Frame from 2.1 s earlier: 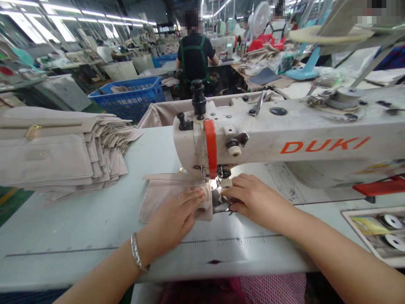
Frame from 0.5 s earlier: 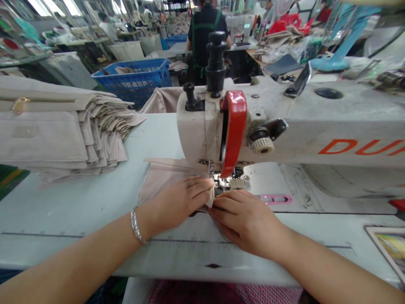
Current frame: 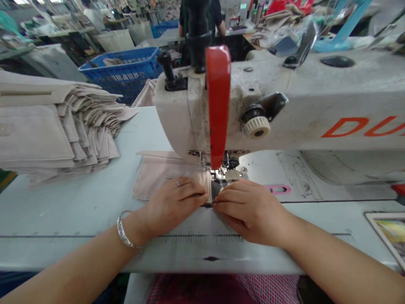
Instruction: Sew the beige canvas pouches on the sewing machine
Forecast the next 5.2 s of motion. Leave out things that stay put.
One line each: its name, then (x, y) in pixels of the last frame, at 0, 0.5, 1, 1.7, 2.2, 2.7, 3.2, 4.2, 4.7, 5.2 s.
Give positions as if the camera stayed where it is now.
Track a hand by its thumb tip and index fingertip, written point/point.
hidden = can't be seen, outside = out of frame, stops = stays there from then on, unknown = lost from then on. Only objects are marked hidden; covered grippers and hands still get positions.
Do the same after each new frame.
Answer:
beige canvas zipper pouch: (172, 177) (172, 176) (171, 164) (169, 155) (170, 220) (179, 223) (182, 219) (187, 217) (187, 217) (188, 222)
left hand: (198, 202)/(210, 200) (198, 204)/(210, 201) (198, 185)/(212, 185) (199, 166)/(208, 165) (194, 185)/(201, 187) (200, 184)/(203, 189) unknown
right hand: (223, 212)/(215, 214) (222, 211)/(207, 205) (219, 200)/(208, 192) (217, 197)/(208, 191) (221, 197)/(209, 190) (220, 200)/(207, 191) (213, 216)/(206, 203) (232, 286)/(222, 278) (231, 287)/(223, 280) (230, 279)/(222, 270)

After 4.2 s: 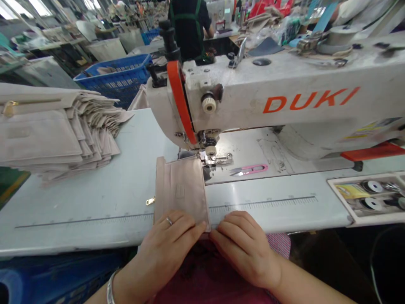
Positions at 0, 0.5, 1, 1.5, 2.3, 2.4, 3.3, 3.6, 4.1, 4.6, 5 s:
pink thread snips: (249, 170) (249, 170) (249, 170) (243, 172) (166, 211) (164, 211) (201, 198) (228, 191) (236, 192) stops
left hand: (196, 235)/(207, 227) (195, 240)/(208, 230) (185, 211)/(188, 216) (160, 206)/(170, 207) (160, 211)/(170, 213) (160, 211)/(170, 215) (163, 217)/(171, 221) (199, 239)/(205, 236) (193, 238)/(204, 233) (195, 243)/(205, 240) (200, 202)/(208, 182)
right hand: (219, 241)/(211, 235) (218, 241)/(212, 237) (218, 236)/(211, 230) (251, 180)/(247, 174) (187, 214)/(175, 204) (187, 215)/(175, 206) (211, 204)/(205, 193) (229, 206)/(224, 197) (219, 237)/(207, 234) (212, 238)/(203, 232) (205, 233)/(202, 238)

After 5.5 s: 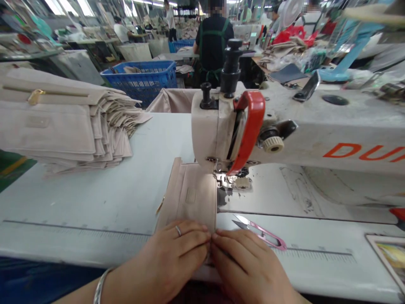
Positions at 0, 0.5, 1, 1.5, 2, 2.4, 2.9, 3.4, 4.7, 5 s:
beige canvas zipper pouch: (189, 203) (190, 184) (190, 170) (187, 157) (186, 155) (180, 159) (179, 209) (180, 207) (179, 183) (180, 176)
left hand: (201, 258)/(215, 252) (203, 225)/(214, 223) (206, 197)/(215, 197) (207, 179)/(213, 179) (206, 178)/(214, 177) (208, 180)/(215, 180) (213, 241)/(223, 215) (206, 231)/(218, 219) (206, 206)/(217, 198) (211, 200)/(218, 191)
right hand: (220, 258)/(209, 250) (217, 236)/(210, 233) (217, 213)/(210, 208) (219, 207)/(211, 198) (226, 199)/(218, 197) (230, 195)/(223, 194) (230, 211)/(218, 211) (228, 216)/(219, 218) (227, 204)/(215, 195) (228, 201)/(217, 190)

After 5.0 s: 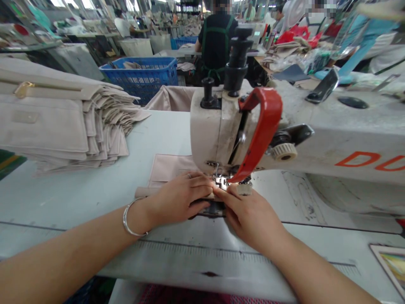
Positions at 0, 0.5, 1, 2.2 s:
beige canvas zipper pouch: (178, 177) (180, 170) (177, 178) (177, 166)
left hand: (210, 203)/(217, 195) (206, 198)/(210, 193) (213, 197)/(217, 197) (210, 184)/(214, 185)
right hand: (228, 205)/(216, 193) (230, 194)/(235, 200) (221, 202)/(216, 201) (224, 196)/(216, 193)

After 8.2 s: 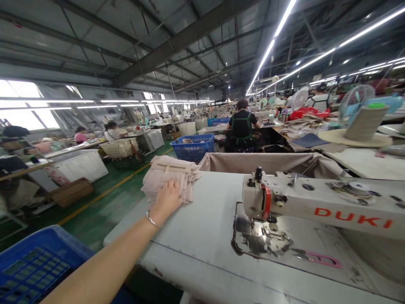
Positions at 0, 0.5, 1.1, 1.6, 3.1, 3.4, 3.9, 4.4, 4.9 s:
beige canvas zipper pouch: (165, 177) (182, 169) (218, 263) (242, 283) (223, 223) (232, 224) (237, 221) stops
left hand: (179, 194)/(178, 188) (186, 183)/(185, 184) (230, 260)/(232, 253) (231, 259)/(232, 249) (238, 216)/(237, 212) (248, 227)/(252, 228) (247, 236)/(257, 231) (249, 234)/(258, 233) (248, 256)/(256, 241)

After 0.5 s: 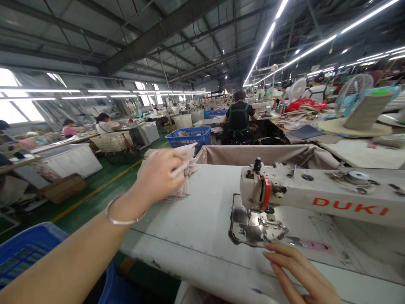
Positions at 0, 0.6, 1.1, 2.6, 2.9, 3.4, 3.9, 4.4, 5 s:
beige canvas zipper pouch: (177, 160) (215, 254) (242, 278) (220, 215) (230, 216) (235, 213) (236, 212) (237, 212) (240, 213)
left hand: (182, 176)/(181, 176) (227, 249)/(229, 242) (229, 250)/(230, 240) (235, 207)/(234, 203) (245, 218)/(249, 218) (244, 226)/(253, 221) (246, 224)/(255, 223) (245, 245)/(252, 230) (244, 243)/(259, 237)

